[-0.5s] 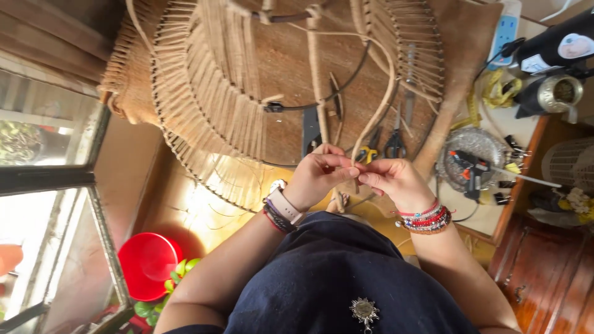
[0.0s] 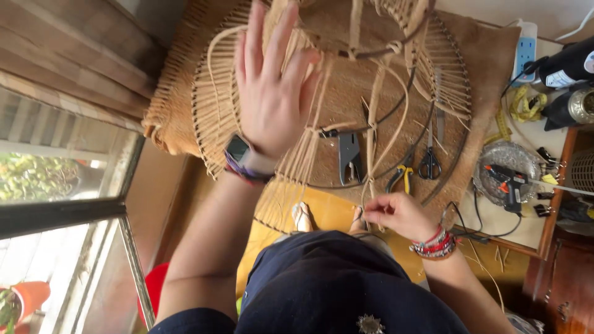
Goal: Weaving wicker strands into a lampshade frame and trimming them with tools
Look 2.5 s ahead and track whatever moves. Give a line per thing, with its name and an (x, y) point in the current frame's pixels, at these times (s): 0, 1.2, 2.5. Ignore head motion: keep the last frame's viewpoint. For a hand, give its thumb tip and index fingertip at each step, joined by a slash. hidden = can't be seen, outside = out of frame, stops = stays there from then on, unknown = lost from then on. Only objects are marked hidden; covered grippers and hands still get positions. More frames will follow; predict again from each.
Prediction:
woven wicker lampshade frame: (329, 97) (292, 83) (292, 83)
loose wicker strand: (401, 125) (352, 127) (342, 116)
left hand: (319, 65)/(316, 58) (333, 128)/(333, 125) (333, 126)/(335, 119)
right hand: (364, 217)/(362, 214) (362, 110)/(367, 113) (348, 106)/(353, 112)

